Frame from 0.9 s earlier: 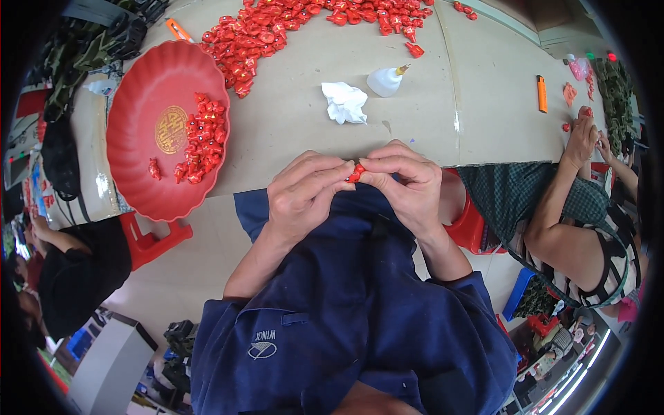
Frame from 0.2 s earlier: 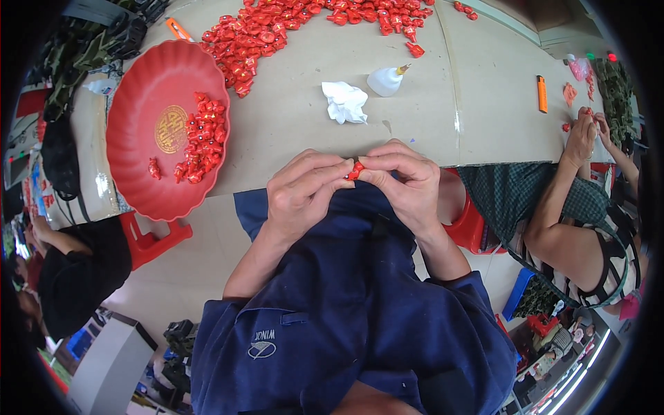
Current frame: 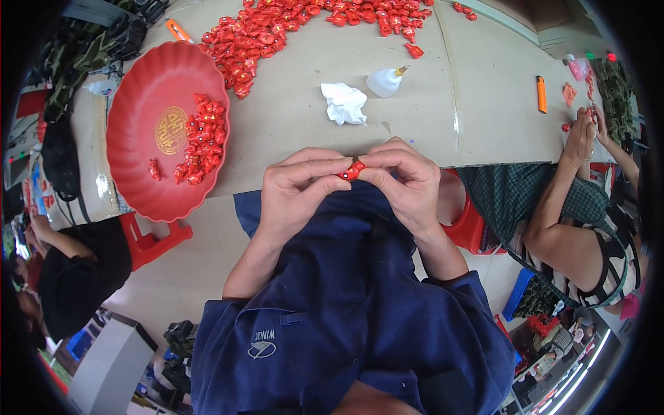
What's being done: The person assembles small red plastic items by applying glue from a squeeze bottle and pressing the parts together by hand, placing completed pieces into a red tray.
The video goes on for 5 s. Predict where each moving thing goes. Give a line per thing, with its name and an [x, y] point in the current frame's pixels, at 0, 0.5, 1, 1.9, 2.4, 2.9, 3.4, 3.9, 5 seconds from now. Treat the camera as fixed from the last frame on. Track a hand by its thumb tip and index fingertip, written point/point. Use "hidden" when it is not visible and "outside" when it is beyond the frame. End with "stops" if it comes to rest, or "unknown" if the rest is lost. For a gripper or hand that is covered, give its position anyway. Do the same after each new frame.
small red plastic ornament: [352, 172] [348, 177] [346, 173] [346, 169] [345, 168] [344, 167] [345, 167] [344, 165] [307, 162]
right hand: [363, 173]/[363, 163] [361, 181]/[363, 171] [358, 177]/[362, 168] [357, 173]/[359, 162] [356, 172]/[358, 162] [354, 172]/[357, 162] [354, 172]/[356, 160] [355, 171]/[355, 157] [380, 154]/[382, 140]

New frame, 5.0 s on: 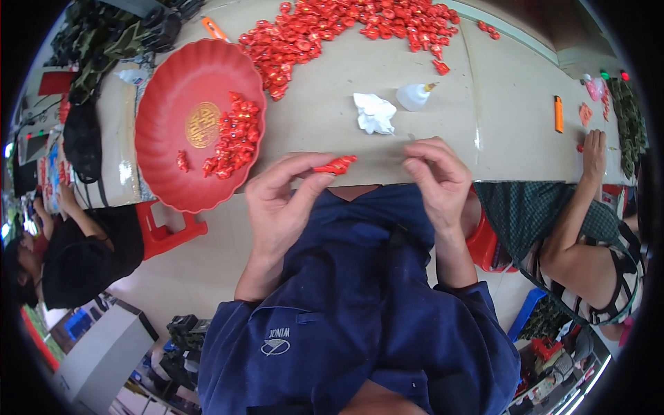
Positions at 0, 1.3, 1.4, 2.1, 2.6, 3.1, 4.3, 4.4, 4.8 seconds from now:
small red plastic ornament: [441, 67] [441, 67] [441, 70] [343, 162] [343, 160] hidden [344, 158] stops
translucent glue squeeze bottle with yellow tip: [413, 96] [485, 119] [485, 118] [426, 168] [412, 189] stops
left hand: [326, 176]/[324, 156] [424, 75]/[434, 63] [429, 70]/[438, 59] [330, 158]/[345, 148] [325, 151]/[349, 147] unknown
right hand: [404, 164]/[407, 150] [471, 120]/[479, 105] [474, 121]/[481, 106] [409, 180]/[421, 146] [396, 199]/[407, 166] [390, 194]/[402, 164] stops

